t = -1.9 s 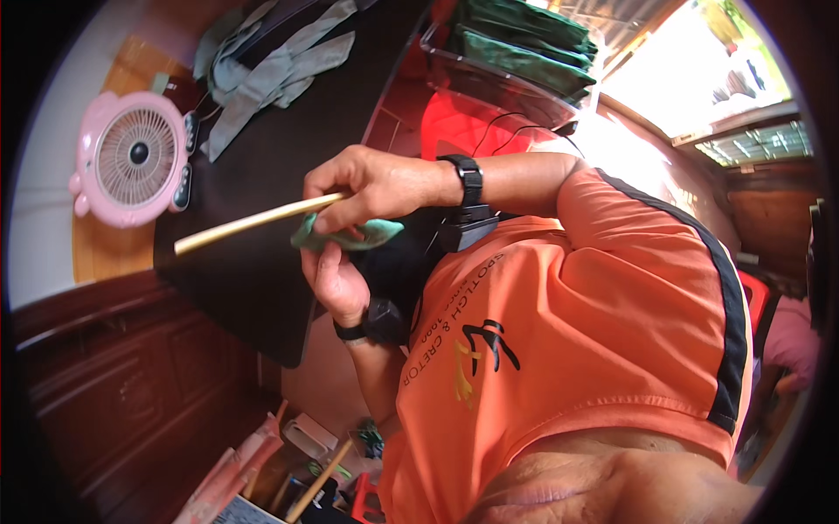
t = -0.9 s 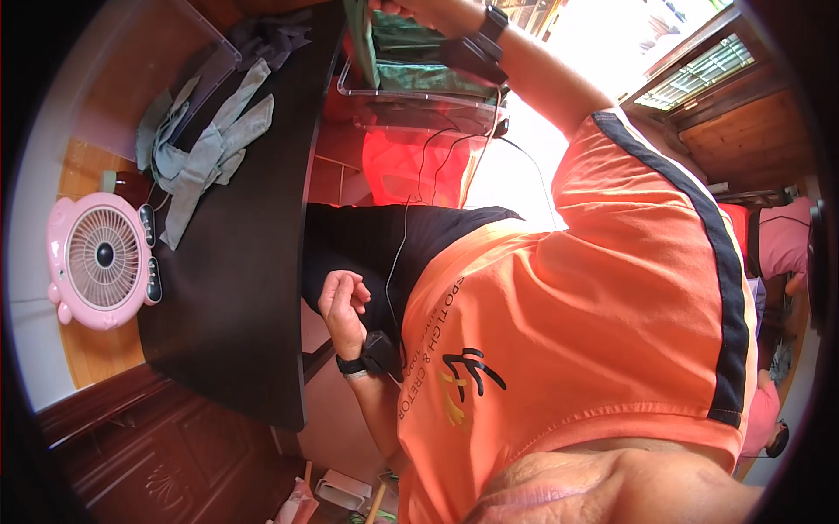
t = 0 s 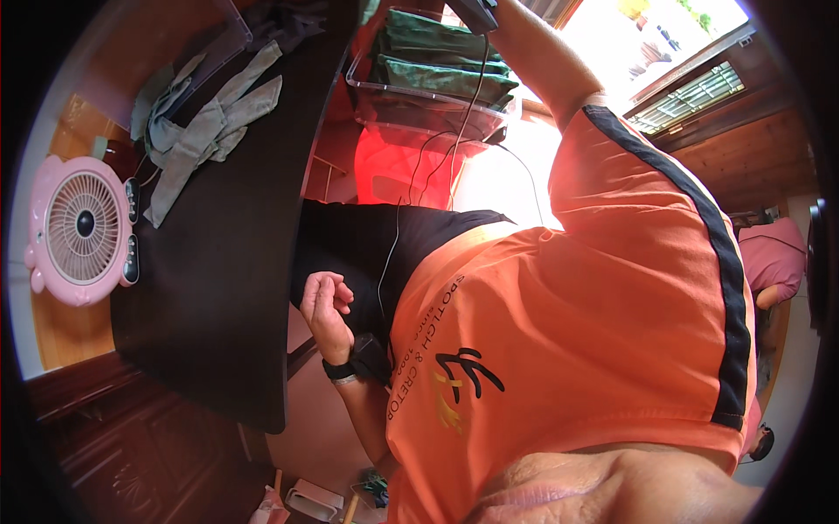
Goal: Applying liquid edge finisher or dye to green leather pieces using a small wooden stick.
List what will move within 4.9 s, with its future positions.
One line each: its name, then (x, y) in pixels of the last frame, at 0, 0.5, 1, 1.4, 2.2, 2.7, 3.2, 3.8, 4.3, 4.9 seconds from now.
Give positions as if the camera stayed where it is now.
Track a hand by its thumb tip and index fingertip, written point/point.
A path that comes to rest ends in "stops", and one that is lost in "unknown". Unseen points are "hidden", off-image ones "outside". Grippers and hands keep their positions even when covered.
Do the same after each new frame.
thin wooden stick: hidden hidden outside (173, 112) (208, 205) (261, 210) (272, 225) (280, 224) (274, 234) (271, 235)
green fabric sleeve: (416, 28) (434, 36) hidden hidden hidden hidden hidden hidden hidden hidden
green fabric sleeve with grey backing: hidden hidden hidden (225, 130) (258, 239) (297, 256) (297, 242) (307, 255) (289, 247) (295, 257)
left hand: (323, 275)/(339, 280) (323, 273)/(338, 278) (326, 274)/(340, 275) (311, 290)/(326, 292) (254, 279)/(273, 237) (284, 269)/(287, 248) (304, 278)/(296, 267) (306, 287)/(297, 277) (317, 272)/(317, 268) (312, 271)/(317, 274)
right hand: outside (468, 24)/(466, 30) (457, 13)/(459, 7) (204, 114)/(199, 105) (271, 229)/(272, 217) (314, 240)/(329, 242) (320, 245)/(330, 251) (324, 261)/(335, 252) (330, 273)/(336, 263) (331, 275)/(332, 272)

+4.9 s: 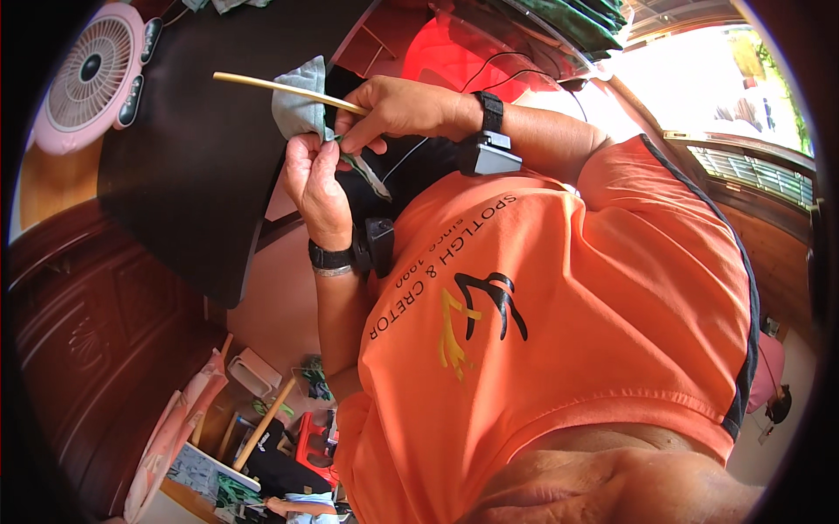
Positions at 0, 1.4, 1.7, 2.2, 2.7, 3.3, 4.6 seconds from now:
thin wooden stick: (295, 90) (295, 102) (292, 107) (295, 95) (283, 96) (285, 102) (282, 133)
green fabric sleeve with grey backing: (315, 121) (301, 128) (303, 128) (303, 127) (301, 135) (301, 134) (305, 144)
left hand: (329, 141)/(332, 145) (328, 147)/(330, 146) (324, 146)/(331, 144) (345, 150)/(343, 148) (316, 155)/(319, 161) (337, 154)/(340, 163) (316, 160)/(327, 151)
right hand: (347, 151)/(350, 149) (342, 141)/(350, 143) (346, 147)/(352, 145) (341, 141)/(346, 148) (337, 143)/(344, 147) (335, 150)/(339, 155) (334, 162)/(342, 162)

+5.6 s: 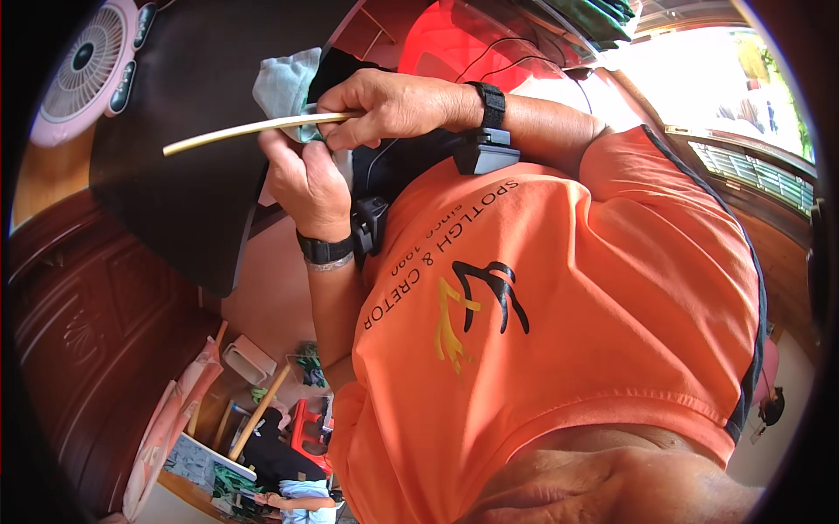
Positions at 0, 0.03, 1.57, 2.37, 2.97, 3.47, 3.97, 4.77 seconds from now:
thin wooden stick: (265, 124) (260, 120) (212, 69) (189, 101) (187, 121) (183, 83) (235, 75) (253, 129)
green fabric sleeve with grey backing: (296, 102) (292, 98) (230, 81) (202, 108) (200, 86) (251, 98) (210, 140) (220, 160)
left hand: (309, 140)/(306, 121) (301, 138)/(296, 117) (237, 93)/(242, 66) (229, 99)/(229, 82) (194, 123)/(200, 95) (254, 117)/(259, 89) (168, 173)/(179, 124) (175, 142)/(193, 139)
right hand: (328, 148)/(337, 149) (325, 148)/(333, 148) (274, 69)/(267, 52) (251, 99)/(250, 84) (248, 135)/(248, 114) (247, 64)/(243, 56) (298, 41)/(295, 32) (288, 112)/(297, 123)

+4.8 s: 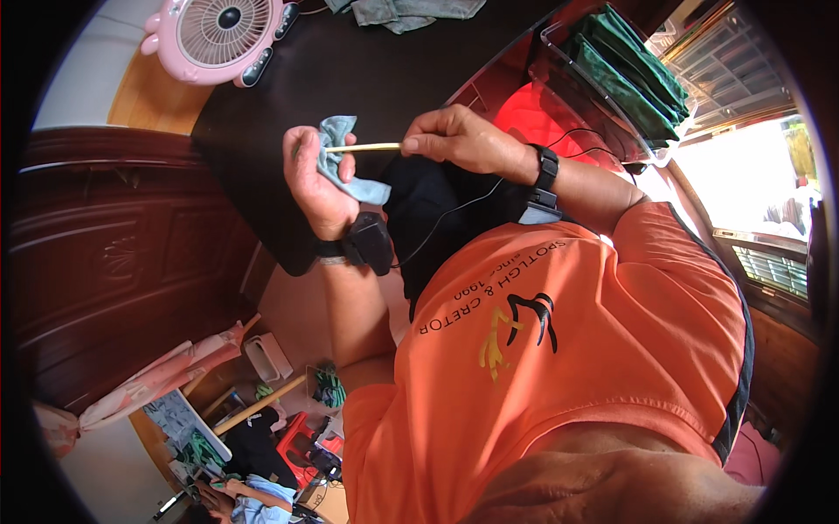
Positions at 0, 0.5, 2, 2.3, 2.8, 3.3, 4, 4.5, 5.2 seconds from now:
thin wooden stick: (371, 147) (360, 140) (378, 150) (363, 142) (374, 147) (368, 136) (382, 116) (392, 138) (384, 131)
green fabric sleeve with grey backing: (341, 160) (313, 161) (331, 134) (323, 149) (310, 153) (326, 126) (350, 117) (364, 134) (354, 130)
left hand: (310, 130)/(324, 134) (258, 153)/(292, 135) (365, 124)/(369, 130) (291, 140)/(322, 121) (273, 142)/(305, 125) (318, 120)/(363, 110) (359, 120)/(361, 97) (318, 138)/(305, 118) (311, 133)/(313, 116)
right hand: (404, 144)/(406, 155) (412, 142)/(409, 135) (395, 151)/(392, 169) (402, 147)/(403, 151) (424, 146)/(422, 149) (405, 147)/(405, 158) (415, 125)/(408, 139) (433, 146)/(431, 142) (431, 143)/(430, 144)

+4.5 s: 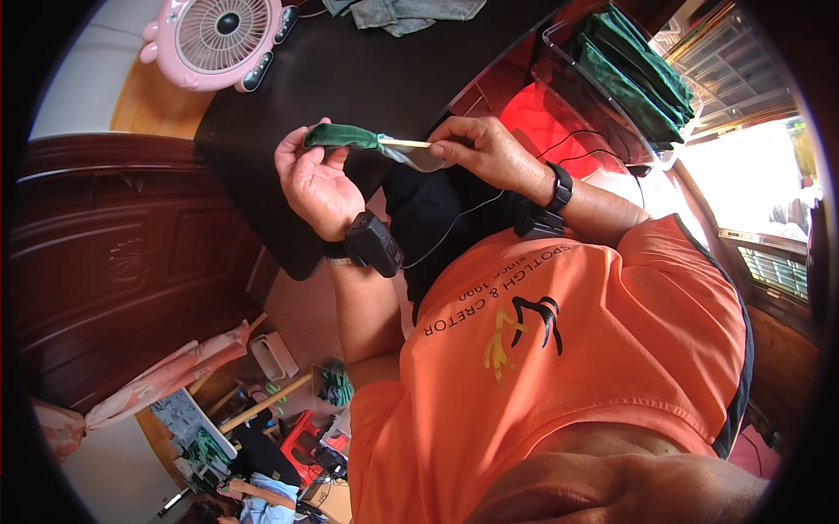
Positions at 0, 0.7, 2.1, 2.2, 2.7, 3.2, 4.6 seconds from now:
thin wooden stick: (393, 141) (385, 135) (405, 153) (404, 145) (410, 153) (415, 150) (403, 115)
green fabric sleeve with grey backing: (364, 139) (355, 134) (373, 147) (368, 139) (375, 149) (376, 147) (357, 103)
left hand: (319, 143)/(306, 123) (312, 138)/(313, 121) (338, 140)/(355, 144) (341, 139)/(354, 133) (334, 148)/(333, 149) (338, 143)/(347, 141) (396, 139)/(397, 127)
right hand: (434, 150)/(432, 146) (432, 147)/(431, 147) (427, 152)/(419, 164) (429, 147)/(421, 159) (430, 156)/(427, 172) (429, 150)/(425, 164) (412, 118)/(412, 127)

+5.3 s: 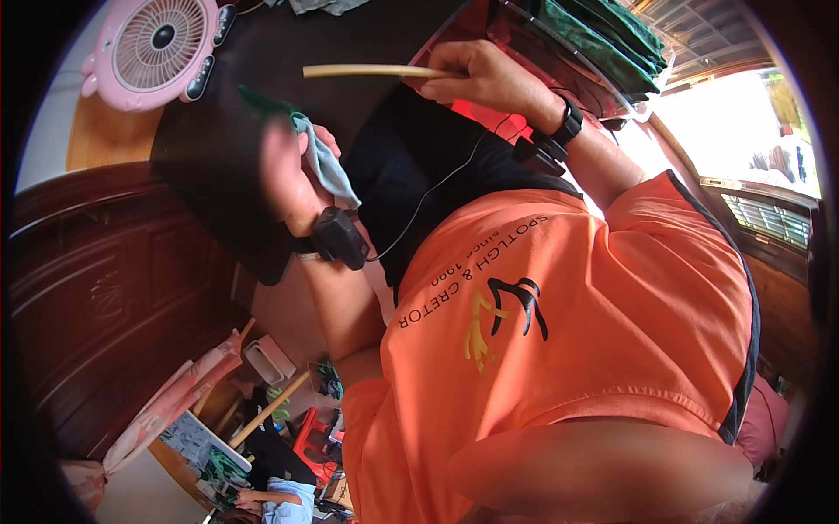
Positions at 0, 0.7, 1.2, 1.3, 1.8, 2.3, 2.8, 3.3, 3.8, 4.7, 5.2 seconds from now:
thin wooden stick: (383, 69) (275, 97) (256, 178) (261, 160) (328, 120) (330, 126) (329, 132) (324, 129) (323, 129) (350, 134) (337, 138)
green fabric sleeve with grey backing: (305, 135) (347, 135) (296, 127) (313, 145) (296, 144) (299, 143) (302, 145) (299, 139) (283, 155) (300, 140) (300, 150)
left hand: (302, 134)/(300, 125) (322, 122)/(319, 113) (281, 125)/(280, 125) (281, 126)/(278, 128) (255, 142)/(250, 141) (260, 145)/(257, 144) (264, 150)/(263, 147) (262, 152)/(263, 148) (238, 163)/(243, 147) (275, 163)/(282, 150) (283, 155)/(282, 151)
right hand: (425, 94)/(423, 83) (327, 108)/(323, 105) (316, 146)/(316, 135) (321, 141)/(323, 128) (390, 111)/(368, 105) (390, 121)/(373, 112) (381, 127)/(368, 121) (376, 127)/(365, 121) (376, 122)/(362, 127) (393, 124)/(386, 121) (384, 132)/(372, 126)

